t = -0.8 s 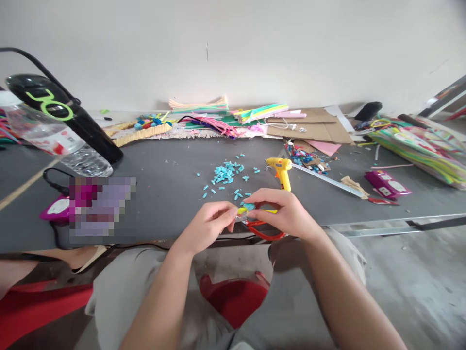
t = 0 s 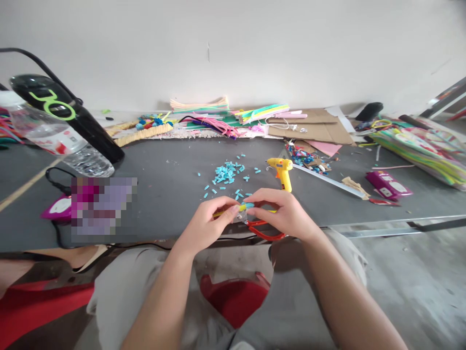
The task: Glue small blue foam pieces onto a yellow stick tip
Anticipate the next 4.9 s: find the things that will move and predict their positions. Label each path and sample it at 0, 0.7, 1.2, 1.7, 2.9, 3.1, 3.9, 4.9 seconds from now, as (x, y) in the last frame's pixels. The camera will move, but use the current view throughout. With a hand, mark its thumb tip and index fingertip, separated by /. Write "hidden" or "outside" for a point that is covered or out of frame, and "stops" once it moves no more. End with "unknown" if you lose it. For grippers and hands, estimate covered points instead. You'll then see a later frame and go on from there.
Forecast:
left hand: (241, 208)/(240, 213) (240, 206)/(237, 216) (241, 207)/(238, 217) (236, 202)/(232, 219) (237, 202)/(230, 221) (237, 203)/(230, 222) (237, 203)/(229, 224) (237, 204)/(234, 216)
right hand: (250, 211)/(245, 204) (250, 213)/(245, 201) (250, 214)/(246, 203) (250, 215)/(245, 195) (249, 206)/(243, 198) (247, 206)/(245, 202) (249, 212)/(243, 205) (246, 217)/(242, 188)

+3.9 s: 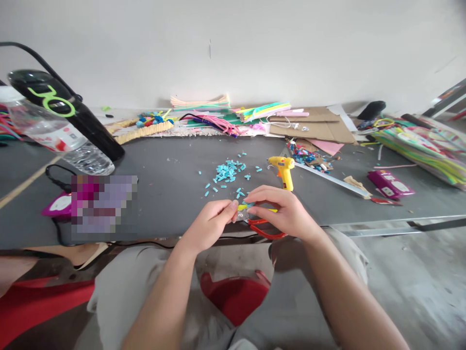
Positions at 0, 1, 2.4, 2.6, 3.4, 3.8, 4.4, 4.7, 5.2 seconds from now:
yellow stick with blue foam tip: (244, 207) (243, 199) (204, 171) (194, 170) (203, 170) (229, 177) (234, 179) (232, 178) (222, 174)
left hand: (239, 201)/(231, 222) (239, 202)/(236, 214) (204, 183)/(206, 181) (195, 181)/(197, 181) (207, 183)/(206, 182) (229, 190)/(229, 189) (234, 193)/(233, 191) (229, 190)/(232, 187) (222, 187)/(228, 187)
right hand: (251, 211)/(245, 203) (248, 215)/(244, 186) (263, 190)/(259, 196) (267, 187)/(262, 192) (265, 184)/(262, 192) (243, 197)/(244, 173) (255, 187)/(251, 193) (266, 182)/(262, 194) (255, 187)/(256, 194)

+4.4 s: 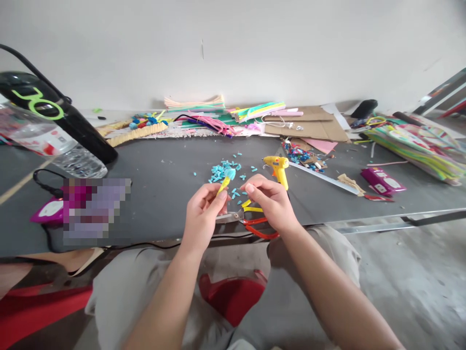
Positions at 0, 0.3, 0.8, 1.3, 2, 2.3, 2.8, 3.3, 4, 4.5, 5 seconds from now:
yellow stick with blue foam tip: (226, 180) (224, 179) (214, 175) (216, 177) (213, 189) (211, 190) (211, 192) (211, 194) (210, 194) (204, 191) (203, 189)
left hand: (227, 194)/(225, 192) (221, 192)/(225, 188) (214, 188)/(220, 188) (216, 190)/(222, 193) (230, 198)/(229, 197) (239, 203)/(232, 197) (235, 201)/(228, 198) (226, 196)/(223, 203) (227, 195)/(226, 194) (213, 188)/(214, 198) (212, 186)/(213, 197)
right hand: (247, 188)/(244, 194) (258, 183)/(254, 194) (248, 188)/(249, 194) (248, 191)/(245, 192) (241, 199)/(245, 201) (243, 190)/(239, 199) (244, 187)/(229, 198) (252, 181)/(228, 187) (255, 180)/(229, 187) (259, 175)/(236, 180) (262, 179)/(256, 172)

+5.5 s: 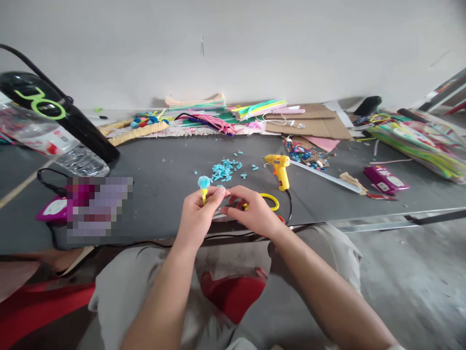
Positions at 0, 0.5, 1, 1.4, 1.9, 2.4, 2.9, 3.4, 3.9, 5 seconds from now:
yellow stick with blue foam tip: (204, 190) (199, 188) (213, 189) (211, 190) (212, 190) (215, 186) (214, 183) (212, 184) (216, 184) (237, 201)
left hand: (223, 190)/(226, 195) (223, 190)/(222, 192) (229, 193)/(225, 203) (229, 194)/(228, 204) (227, 193)/(227, 206) (224, 196)/(226, 195) (209, 186)/(223, 200) (209, 187)/(217, 205) (213, 187)/(216, 201) (230, 200)/(227, 218)
right hand: (223, 209)/(219, 198) (232, 199)/(237, 201) (235, 197)/(241, 199) (232, 199)/(227, 194) (240, 193)/(239, 201) (227, 231)/(242, 233) (223, 248)/(238, 245) (223, 247)/(241, 244) (253, 193)/(241, 189) (244, 201)/(239, 194)

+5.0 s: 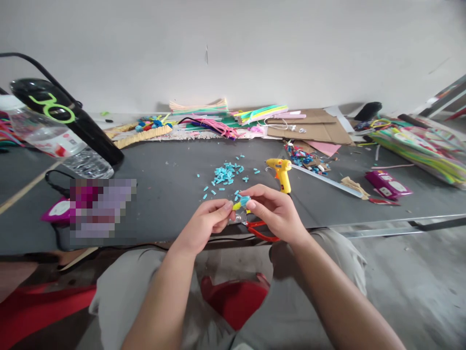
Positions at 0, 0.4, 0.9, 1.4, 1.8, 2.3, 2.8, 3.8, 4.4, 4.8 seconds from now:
right hand: (248, 204)/(242, 197) (247, 202)/(244, 199) (255, 205)/(244, 190) (249, 214)/(242, 194) (249, 217)/(243, 203) (248, 212)/(245, 197) (252, 209)/(249, 204) (257, 207)/(247, 202) (252, 210)/(250, 207) (253, 211)/(248, 204)

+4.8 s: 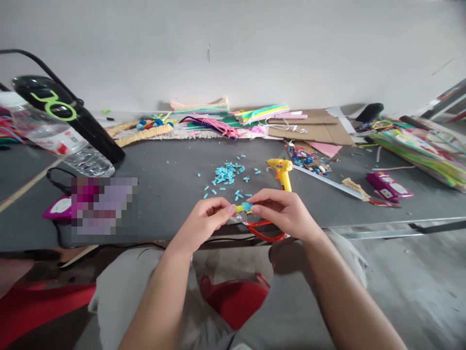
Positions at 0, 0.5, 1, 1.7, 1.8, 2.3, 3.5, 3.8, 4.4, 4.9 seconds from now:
yellow stick with blue foam tip: (242, 207) (220, 186) (219, 168) (236, 192) (235, 187) (232, 176) (220, 162) (223, 167) (227, 170) (226, 171)
yellow hot glue gun: (282, 169) (282, 169) (282, 169) (282, 169) (282, 169) (284, 168) (257, 167) (258, 168) stops
left hand: (238, 206)/(232, 220) (216, 188)/(215, 200) (217, 170)/(214, 182) (231, 191)/(225, 203) (232, 187)/(225, 200) (230, 175)/(222, 186) (223, 168)/(218, 179) (224, 172)/(221, 183) (227, 174)/(224, 191) (226, 175)/(222, 192)
right hand: (254, 211)/(249, 204) (240, 172)/(242, 178) (249, 170)/(250, 176) (246, 174)/(248, 179) (248, 178)/(249, 182) (275, 181)/(284, 183) (249, 177)/(251, 182) (249, 178)/(251, 182) (247, 180)/(248, 184) (247, 181)/(246, 183)

